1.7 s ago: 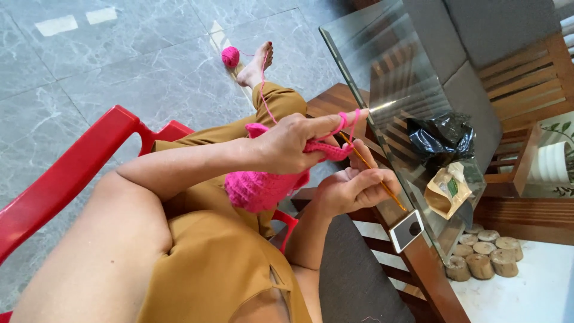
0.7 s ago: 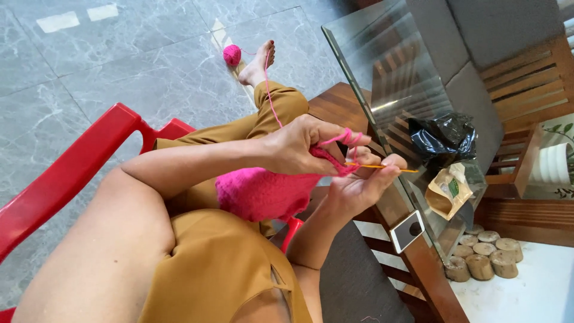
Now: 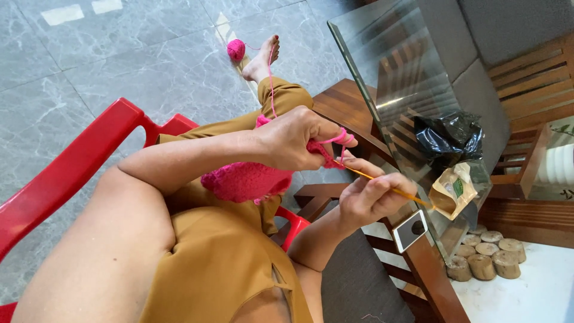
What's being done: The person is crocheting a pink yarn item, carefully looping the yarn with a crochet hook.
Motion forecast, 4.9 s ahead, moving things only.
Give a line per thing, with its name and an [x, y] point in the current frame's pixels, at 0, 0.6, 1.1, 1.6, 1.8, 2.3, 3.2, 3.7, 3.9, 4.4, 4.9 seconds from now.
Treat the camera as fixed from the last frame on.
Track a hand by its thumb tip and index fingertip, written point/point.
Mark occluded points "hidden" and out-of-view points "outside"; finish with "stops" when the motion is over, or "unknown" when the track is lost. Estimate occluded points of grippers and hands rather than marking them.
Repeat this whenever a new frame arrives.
orange crochet hook: [384, 184] [357, 185] [383, 185] [371, 172] [376, 176] [356, 184] [382, 193] [383, 188] [379, 180] [365, 172] [351, 166]
pink crocheted piece: [251, 176] [280, 188] [260, 171] [270, 179] [279, 181] [278, 189] [267, 184] [268, 186] [273, 187] [285, 188] [283, 185]
left hand: [321, 152]/[348, 148] [354, 160]/[369, 126] [325, 152]/[351, 157] [339, 154]/[374, 118] [353, 166]/[372, 128] [350, 163]/[375, 106] [330, 164]/[371, 134] [328, 174]/[374, 157] [337, 180]/[382, 155] [356, 167]/[379, 125] [350, 159]/[373, 106]
right hand: [388, 185]/[386, 179] [355, 182]/[364, 184] [393, 188]/[391, 186] [381, 179]/[377, 173] [385, 186]/[383, 183] [361, 173]/[366, 179] [389, 195]/[387, 193] [390, 186]/[398, 184] [395, 181]/[388, 175] [368, 176]/[371, 178] [350, 173]/[348, 174]

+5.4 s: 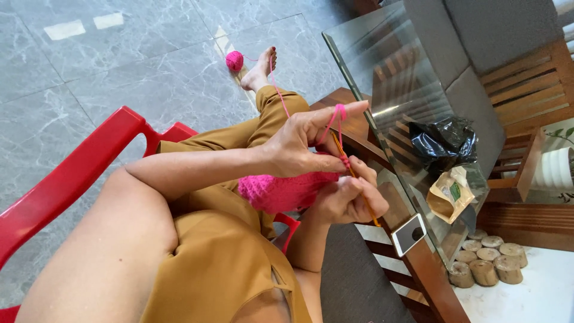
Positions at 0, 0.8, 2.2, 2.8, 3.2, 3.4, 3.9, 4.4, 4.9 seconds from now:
orange crochet hook: [355, 179] [372, 189] [371, 198] [383, 188] [383, 198] [383, 199] [381, 190] [371, 168] [347, 170]
pink crocheted piece: [285, 188] [283, 181] [264, 187] [280, 181] [273, 189] [283, 186] [282, 187] [281, 187] [297, 177]
left hand: [347, 167]/[365, 107] [342, 166]/[372, 119] [312, 183]/[358, 172] [329, 182]/[363, 153] [331, 174]/[361, 152] [333, 173]/[363, 149] [338, 174]/[364, 147] [340, 162]/[362, 121] [343, 159]/[366, 101]
right hand: [356, 178]/[360, 183] [385, 203]/[383, 196] [379, 203]/[382, 203] [396, 192]/[393, 186] [393, 204]/[395, 200] [393, 205]/[394, 202] [395, 196]/[395, 191] [380, 174]/[379, 173] [341, 167]/[347, 173]

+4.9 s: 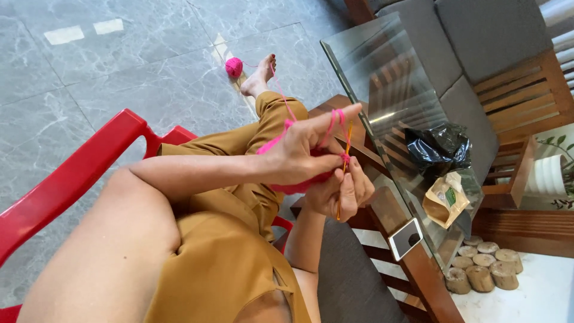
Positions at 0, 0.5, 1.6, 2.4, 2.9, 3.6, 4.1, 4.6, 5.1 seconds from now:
orange crochet hook: [344, 172] [361, 188] [373, 211] [349, 165] [347, 145] [346, 151] [339, 160] [348, 169] [356, 169]
pink crocheted piece: [296, 179] [281, 186] [268, 195] [285, 182] [273, 162] [281, 159] [278, 167] [286, 169] [292, 172]
left hand: [341, 161]/[363, 106] [333, 154]/[360, 110] [316, 168]/[355, 161] [333, 165]/[345, 154] [329, 152]/[358, 114] [293, 87]/[275, 111] [312, 128]/[332, 97] [317, 148]/[334, 123] [324, 161]/[338, 126]
right hand: [339, 170]/[345, 175] [365, 197]/[367, 192] [379, 220]/[382, 214] [357, 162]/[357, 163] [349, 140]/[347, 142] [350, 151]/[344, 155] [345, 158]/[341, 161] [357, 169]/[356, 167] [365, 171]/[363, 167]

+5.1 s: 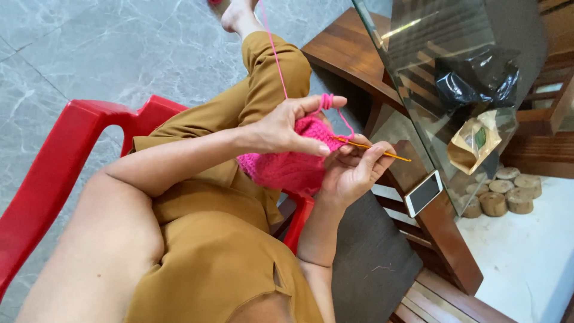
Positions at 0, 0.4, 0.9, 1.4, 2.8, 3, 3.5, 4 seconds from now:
orange crochet hook: [371, 149] [382, 163] [385, 198] [388, 167] [400, 171] [410, 180] [392, 218] [363, 198]
pink crocheted piece: [289, 164] [287, 120] [261, 126] [289, 188] [259, 133] [254, 129] [241, 130] [288, 199]
left hand: [328, 155]/[346, 101] [357, 151]/[378, 96] [363, 158]/[377, 116] [353, 192]/[383, 94] [344, 186]/[398, 119] [341, 187]/[400, 127] [333, 162]/[374, 117] [359, 183]/[380, 103]
right hand: [383, 151]/[380, 146] [398, 168]/[395, 164] [395, 204]/[400, 191] [416, 178]/[404, 165] [422, 176]/[423, 166] [423, 183]/[426, 176] [399, 227]/[404, 219] [358, 200]/[373, 209]

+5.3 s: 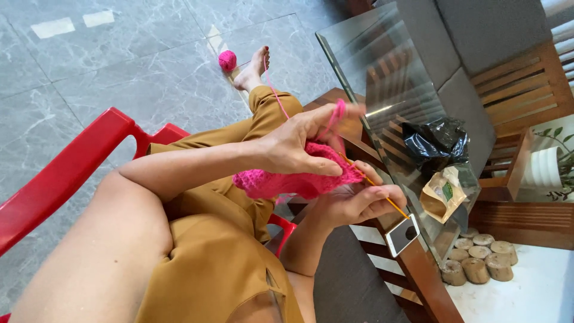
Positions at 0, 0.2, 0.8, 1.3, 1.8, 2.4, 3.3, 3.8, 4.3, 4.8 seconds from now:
orange crochet hook: [373, 184] [376, 185] [361, 176] [367, 188] [378, 194] [377, 194] [346, 170] [373, 192] [374, 202] [377, 193]
pink crocheted piece: [291, 179] [293, 174] [289, 183] [289, 185] [283, 185] [276, 188] [291, 177] [288, 172] [288, 176] [277, 190]
left hand: [341, 173]/[362, 113] [346, 172]/[356, 83] [341, 157]/[346, 91] [343, 169]/[351, 88] [333, 180]/[361, 94] [322, 175]/[364, 117] [336, 156]/[353, 92] [335, 162]/[357, 87] [330, 159]/[373, 105] [323, 170]/[372, 143]
right hand: [387, 196]/[387, 191] [390, 198]/[391, 194] [364, 178]/[371, 183] [373, 196]/[373, 180] [389, 200]/[392, 200] [387, 195]/[389, 194] [338, 164]/[350, 176] [379, 198]/[382, 197] [381, 209]/[384, 208] [392, 199]/[395, 197]

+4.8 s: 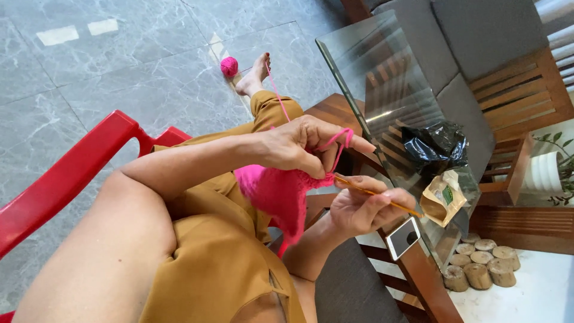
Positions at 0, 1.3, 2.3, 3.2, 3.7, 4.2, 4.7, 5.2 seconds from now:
orange crochet hook: [377, 196] [361, 181] [368, 204] [374, 184] [355, 153] [353, 155] [352, 145] [351, 142]
pink crocheted piece: [278, 193] [290, 185] [284, 183] [282, 190] [281, 175] [274, 172] [275, 158] [275, 165]
left hand: [323, 173]/[371, 147] [342, 161]/[364, 102] [328, 158]/[362, 134] [337, 168]/[366, 153] [339, 167]/[357, 126] [286, 162]/[310, 127] [277, 122]/[264, 130] [298, 168]/[303, 112]
right hand: [391, 202]/[394, 200] [365, 188]/[368, 194] [373, 217]/[382, 218] [390, 187]/[390, 183] [370, 155]/[368, 153] [368, 156]/[363, 156] [363, 147]/[357, 145] [363, 148]/[357, 146]

